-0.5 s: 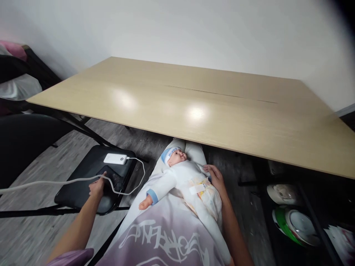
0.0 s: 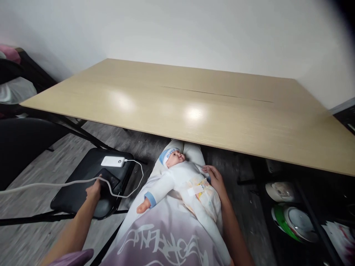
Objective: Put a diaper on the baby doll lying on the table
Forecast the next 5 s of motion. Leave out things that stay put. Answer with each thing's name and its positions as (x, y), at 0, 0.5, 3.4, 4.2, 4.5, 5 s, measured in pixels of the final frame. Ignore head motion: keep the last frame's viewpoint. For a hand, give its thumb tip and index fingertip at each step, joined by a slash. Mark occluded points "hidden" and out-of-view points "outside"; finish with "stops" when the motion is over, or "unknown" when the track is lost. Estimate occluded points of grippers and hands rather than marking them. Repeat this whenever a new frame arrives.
baby doll in white outfit: (184, 177) (184, 177) (175, 181) (171, 189) (201, 157) (202, 128)
right hand: (208, 167)/(204, 168) (210, 182)/(206, 183) (222, 162)/(220, 161) (191, 163)/(180, 149) (229, 146)/(227, 133) (228, 126)/(229, 124)

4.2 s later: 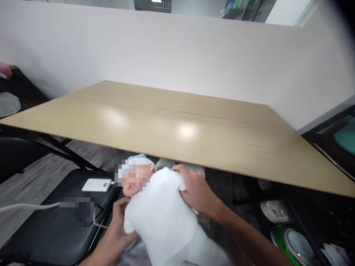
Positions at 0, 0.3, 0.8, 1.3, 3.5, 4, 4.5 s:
baby doll in white outfit: (162, 218) (193, 179) (193, 148) (190, 125) (190, 106) stops
white diaper with orange print: hidden hidden hidden hidden hidden (185, 176) (184, 166)
left hand: (139, 220)/(128, 200) (167, 173)/(167, 153) (173, 139)/(167, 134) (173, 118)/(168, 115) unknown
right hand: (184, 187)/(172, 172) (219, 168)/(216, 155) (217, 147)/(218, 144) (211, 126)/(210, 121) unknown

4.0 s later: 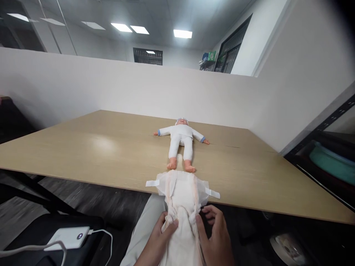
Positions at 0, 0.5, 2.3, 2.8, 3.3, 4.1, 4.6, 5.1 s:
baby doll in white outfit: (181, 135) (181, 135) (178, 127) (182, 131) (180, 132) (181, 132) (181, 132) (180, 135)
white diaper with orange print: (182, 214) (179, 200) hidden (181, 155) (181, 155) (181, 151) (182, 138) (180, 145)
right hand: (197, 214)/(201, 208) (176, 188)/(173, 173) unknown

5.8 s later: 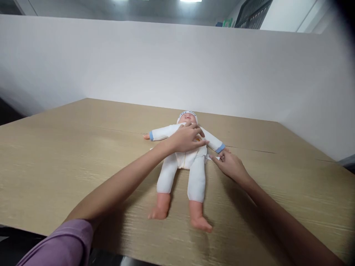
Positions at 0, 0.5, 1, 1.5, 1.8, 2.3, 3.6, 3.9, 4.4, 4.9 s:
left hand: (209, 143)/(204, 140) (203, 151)/(203, 130) (171, 143)/(173, 137) (160, 148)/(155, 150) (162, 133)/(157, 142) (172, 130)/(168, 143) (179, 176)/(177, 179) (184, 172)/(172, 170) (181, 167)/(180, 167) (179, 166)/(168, 157)
right hand: (211, 156)/(219, 161) (193, 133)/(199, 141) (202, 150)/(198, 139) (178, 139)/(179, 142) (172, 143)/(180, 143) (177, 136)/(183, 143) (187, 180)/(183, 179) (192, 172)/(192, 172) (187, 174)/(188, 170) (190, 167)/(198, 161)

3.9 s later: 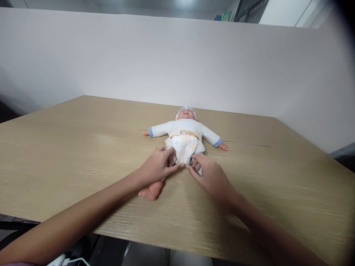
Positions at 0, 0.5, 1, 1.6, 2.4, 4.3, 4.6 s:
white diaper with orange print: (185, 147) (185, 148) (185, 148) (185, 150) (186, 148) outside outside
left hand: (184, 165)/(173, 163) (181, 161)/(180, 160) (179, 159)/(169, 151) (179, 153)/(179, 151) (169, 133)/(165, 127) unknown
right hand: (191, 165)/(192, 165) (187, 167)/(188, 163) (190, 160)/(197, 155) (194, 156)/(194, 157) (205, 135)/(206, 133) unknown

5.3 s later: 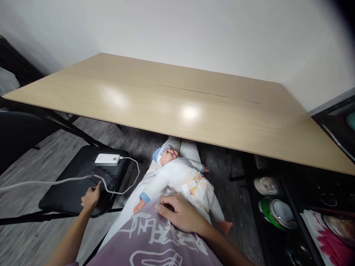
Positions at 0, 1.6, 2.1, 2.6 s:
left hand: (101, 181)/(98, 188) (106, 177)/(96, 187) (108, 174)/(98, 185) (103, 178)/(95, 187)

